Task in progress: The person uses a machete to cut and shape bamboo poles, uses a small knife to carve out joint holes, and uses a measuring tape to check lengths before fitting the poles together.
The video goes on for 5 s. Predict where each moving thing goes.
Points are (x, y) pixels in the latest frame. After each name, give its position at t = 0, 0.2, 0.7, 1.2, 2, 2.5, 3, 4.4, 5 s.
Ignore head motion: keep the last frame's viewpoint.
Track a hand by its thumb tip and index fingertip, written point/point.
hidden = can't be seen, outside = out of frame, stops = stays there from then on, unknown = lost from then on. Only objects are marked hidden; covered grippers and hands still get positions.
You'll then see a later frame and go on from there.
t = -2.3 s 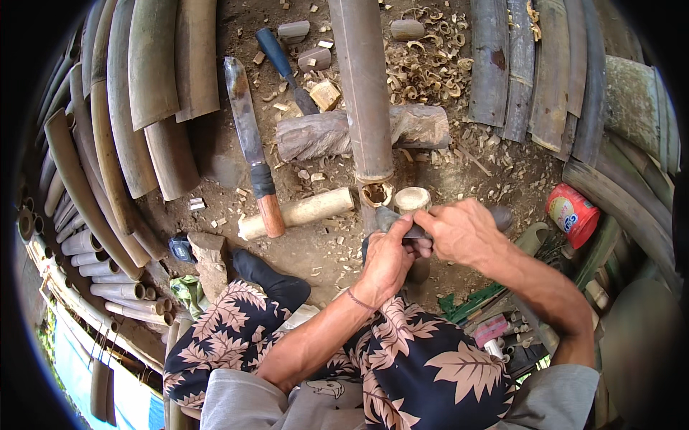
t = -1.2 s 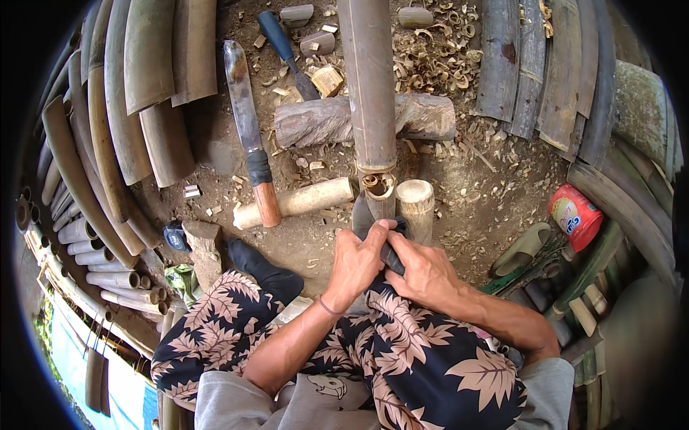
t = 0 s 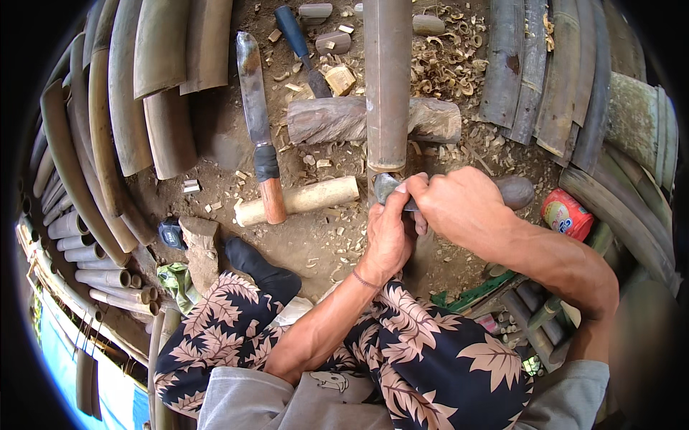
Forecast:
small carving knife with dark handle: (441, 196) (431, 160) (433, 192) (420, 230) (342, 222) (342, 228) (342, 234) (344, 235) (397, 222)
left hand: (400, 182)/(424, 184) (384, 173)/(406, 193) (381, 182)/(411, 190) (413, 285)/(404, 233) (322, 247)/(312, 225) (368, 195)/(357, 195) (312, 247)/(312, 235) (310, 243)/(313, 234) (397, 264)/(383, 242)
right hand: (426, 213)/(426, 198) (416, 187)/(418, 180) (419, 206)/(417, 194) (414, 219)/(407, 224) (348, 203)/(327, 218) (407, 182)/(387, 179) (362, 223)/(349, 220) (373, 221)/(354, 219) (393, 205)/(385, 215)

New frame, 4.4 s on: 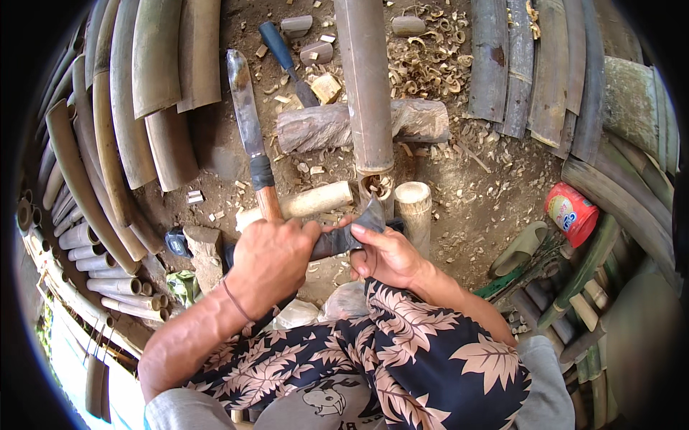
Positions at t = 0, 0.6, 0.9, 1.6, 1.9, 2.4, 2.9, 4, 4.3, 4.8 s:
small carving knife with dark handle: (336, 241) (392, 227) (346, 224) (347, 222) (412, 230) (424, 204) (420, 201) (374, 230) (380, 229) (425, 226)
left hand: (304, 250)/(306, 241) (394, 268)/(380, 247) (344, 252)/(335, 233) (332, 230)/(316, 226) (411, 290)/(379, 259) (398, 190)/(415, 189) (405, 189)/(417, 209) (376, 217)/(362, 233) (381, 211)/(375, 226) (398, 209)/(416, 206)
right hand: (363, 226)/(346, 225) (385, 209)/(379, 219) (343, 222)/(340, 222) (376, 201)/(358, 204) (405, 242)/(395, 222) (419, 214)/(413, 194) (425, 215)/(421, 202) (370, 247)/(376, 229) (382, 252)/(385, 219) (427, 236)/(417, 216)

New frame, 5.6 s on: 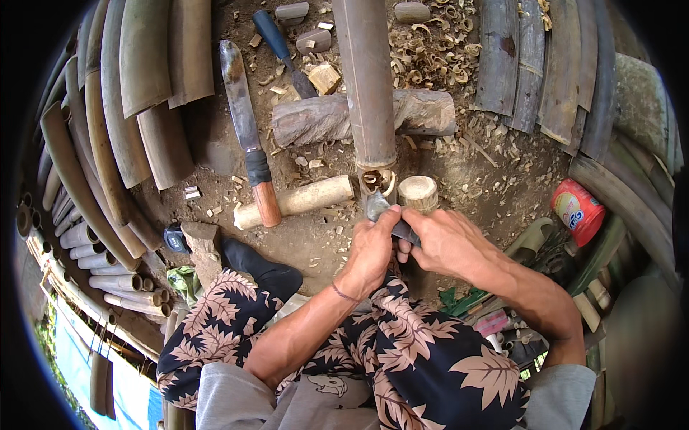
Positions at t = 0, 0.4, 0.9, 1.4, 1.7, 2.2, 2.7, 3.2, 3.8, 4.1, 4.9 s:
small carving knife with dark handle: (409, 231) (372, 230) (436, 190) (433, 194) (363, 234) (328, 199) (356, 186) (367, 243) (357, 243) (328, 233) (366, 242)
left hand: (393, 205)/(406, 231) (372, 201)/(356, 222) (393, 182)/(413, 203) (422, 268)/(416, 225) (350, 275)/(339, 248) (293, 216)/(286, 199) (319, 183)/(311, 179) (351, 273)/(346, 258) (316, 255)/(321, 241) (291, 248)/(300, 228) (343, 273)/(342, 254)
right hand: (415, 244)/(411, 221) (362, 240)/(372, 220) (422, 205)/(420, 190) (414, 211)/(421, 210) (366, 220)/(357, 231) (370, 181)/(342, 184) (387, 188)/(358, 184) (369, 225)/(363, 231) (372, 222)/(355, 219) (357, 219)/(339, 217) (371, 220)/(362, 228)

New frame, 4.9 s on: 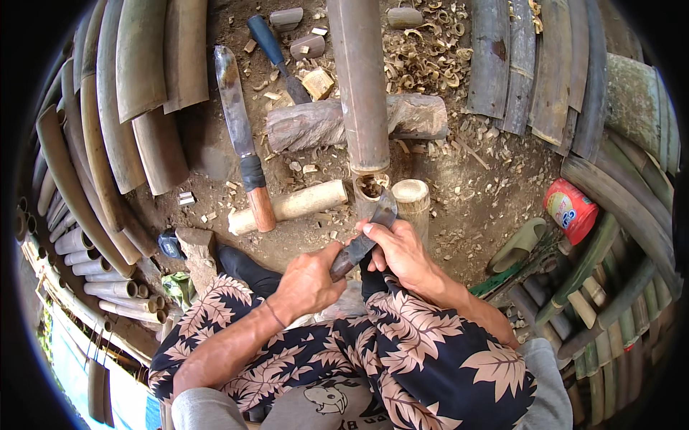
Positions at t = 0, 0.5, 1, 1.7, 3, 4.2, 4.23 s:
small carving knife with dark handle: (361, 245) (421, 239) (437, 205) (368, 227) (477, 306) stops
blue-handled chisel: (279, 60) (279, 60) (279, 60) (279, 60) (111, 154) (323, 220) (341, 216)
thick bamboo mallet: (412, 212) (412, 212) (412, 212) (412, 212) (429, 209) (497, 345) (450, 358)
left hand: (338, 276)/(338, 257) (419, 274)/(410, 227) (404, 202)/(425, 219) (380, 201)/(357, 225) (89, 151)/(89, 132) (288, 206)/(283, 192) (299, 205)/(290, 188)
right hand: (366, 223)/(357, 231) (405, 255)/(407, 235) (435, 224)/(429, 206) (365, 234)/(369, 219) (415, 275)/(439, 241) (457, 377)/outside (455, 368)/outside

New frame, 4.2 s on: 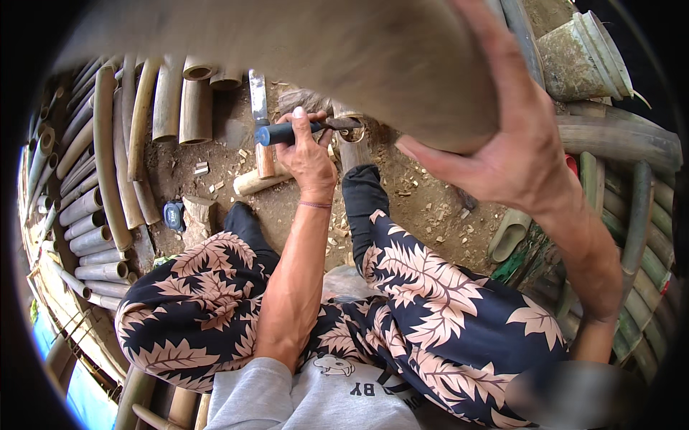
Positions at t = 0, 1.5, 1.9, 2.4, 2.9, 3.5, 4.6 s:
blue-handled chisel: (307, 129) (295, 153) (300, 153) (304, 127) (366, 109) (298, 119) (353, 88)
thick bamboo mallet: (344, 54) (422, 101) (441, 104) (330, 86) (431, 81) (467, 119) (466, 127)
left hand: (279, 119)/(274, 122) (301, 158)/(290, 148) (310, 158)/(303, 150) (331, 124)/(326, 117) (384, 123)/(371, 108) (298, 90)/(304, 99) (370, 97)/(362, 83)
right hand: (395, 132)/outside (405, 160)/(422, 60) (430, 145)/(438, 55) (394, 106)/(331, 35) (425, 146)/(458, 62) (443, 163)/(482, 77) (466, 202)/(493, 143)

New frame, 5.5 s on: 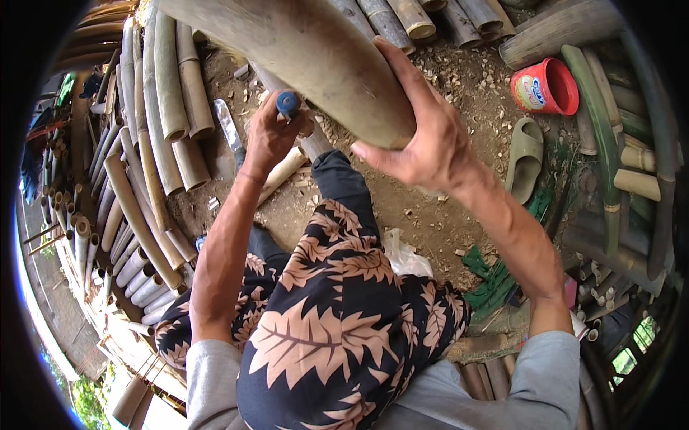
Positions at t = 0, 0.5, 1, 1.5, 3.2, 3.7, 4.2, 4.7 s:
blue-handled chisel: (289, 110) (285, 119) (282, 129) (313, 102) (256, 126) (259, 126) (262, 126) (294, 175)
thick bamboo mallet: (318, 59) (265, 124) (236, 75) (391, 77) (251, 95) (180, 76) (233, 99) (396, 116)
left hand: (305, 111)/(298, 99) (269, 137)/(270, 122) (302, 130)/(300, 116) (328, 107)/(316, 83) (269, 127)/(261, 120) (270, 88)/(263, 78) (293, 125)/(294, 115) (298, 142)/(289, 143)
right hand: (360, 152)/(384, 43) (327, 150)/(269, 77) (317, 125)/(280, 33) (378, 107)/(398, 11) (318, 109)/(250, 62) (255, 109)/(206, 39) (319, 132)/(266, 62) (424, 180)/(447, 126)

